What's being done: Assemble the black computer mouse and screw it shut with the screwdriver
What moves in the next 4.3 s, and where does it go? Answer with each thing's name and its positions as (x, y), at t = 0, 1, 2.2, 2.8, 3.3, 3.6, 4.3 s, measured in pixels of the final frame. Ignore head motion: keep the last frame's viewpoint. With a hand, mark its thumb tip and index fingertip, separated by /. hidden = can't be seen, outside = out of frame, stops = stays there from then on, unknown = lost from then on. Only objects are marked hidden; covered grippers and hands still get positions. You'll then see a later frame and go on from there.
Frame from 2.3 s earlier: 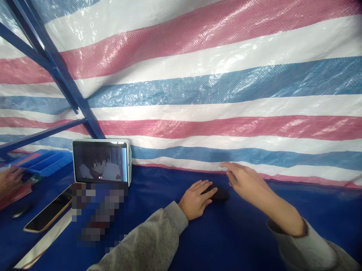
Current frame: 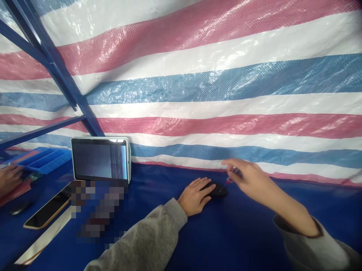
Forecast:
black mouse top shell: (218, 193) (211, 191) (214, 184) (211, 180) (209, 176) stops
black mouse base: (218, 190) hidden (213, 199) stops
green and brown circuit board: hidden hidden (210, 197) (213, 198) (214, 190) (213, 186) (214, 185)
small red and clear screwdriver: (230, 177) (220, 224) stops
left hand: (210, 199)/(217, 186) (206, 187)/(208, 182) (203, 183)/(205, 177) (207, 194)/(206, 186) (210, 193)/(209, 185) (211, 190)/(210, 181) (209, 189)/(211, 178)
right hand: (231, 171)/(221, 165) (215, 197)/(211, 181) (221, 188)/(220, 177) (224, 187)/(218, 182) (220, 195)/(217, 182) (219, 193)/(217, 181) (221, 192)/(220, 179)

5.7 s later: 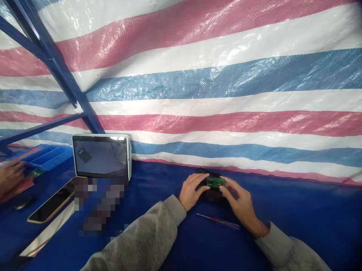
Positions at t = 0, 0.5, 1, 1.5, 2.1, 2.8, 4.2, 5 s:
green and brown circuit board: (215, 182) (216, 182) (215, 183) (216, 181) (215, 181) (216, 184) (213, 194) (213, 193)
left hand: (211, 188)/(210, 175) (211, 188)/(209, 176) (210, 188)/(210, 175) (211, 189)/(211, 176) (208, 186)/(210, 176) (211, 190)/(210, 175) (211, 194)/(210, 189) (210, 193)/(209, 187)
right hand: (222, 187)/(221, 178) (221, 190)/(220, 176) (221, 190)/(220, 176) (223, 187)/(220, 191) (221, 189)/(221, 175) (223, 188)/(224, 198) (230, 185)/(222, 186) (228, 186)/(221, 187)

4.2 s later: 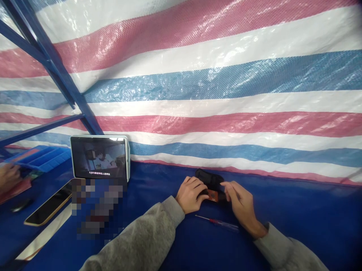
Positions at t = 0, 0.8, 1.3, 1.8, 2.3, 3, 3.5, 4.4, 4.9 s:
black mouse top shell: (210, 178) (210, 178) (209, 179) (212, 176) (211, 183) (214, 190) stops
left hand: (210, 195)/(208, 190) (209, 194)/(207, 188) (208, 196)/(207, 191) (210, 196)/(208, 187) (208, 191)/(206, 172) (210, 205)/(209, 174) (210, 205)/(208, 174) (211, 198)/(207, 175) (212, 199)/(213, 184)
right hand: (228, 186)/(221, 187) (227, 187)/(220, 188) (218, 187)/(216, 179) (224, 181)/(223, 180) (226, 175)/(222, 179) (218, 197)/(209, 179) (217, 199)/(208, 184) (223, 196)/(212, 178) (219, 184)/(217, 181)

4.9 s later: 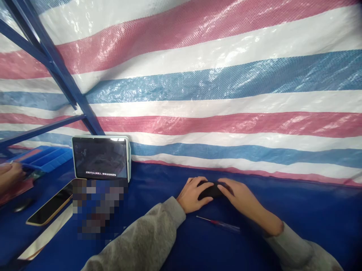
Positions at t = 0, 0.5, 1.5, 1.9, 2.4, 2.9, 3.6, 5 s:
black mouse base: (214, 194) (212, 187) (211, 189) (211, 190) (212, 191) (213, 192) (215, 189) (217, 191)
small red and clear screwdriver: (218, 223) (219, 222) (218, 177) (218, 177) (218, 179) (214, 181) (227, 173) (228, 178)
left hand: (213, 200)/(214, 184) (210, 194)/(212, 183) (203, 181)/(204, 177) (203, 180)/(203, 182) (207, 186)/(205, 187) (211, 191)/(208, 190) (214, 199)/(213, 184) (214, 199)/(215, 184)
right hand: (220, 185)/(218, 182) (236, 227)/(230, 222) (226, 174)/(226, 179) (226, 174)/(227, 180) (223, 178)/(221, 178) (215, 180)/(215, 179) (226, 169)/(229, 175) (225, 169)/(226, 172)

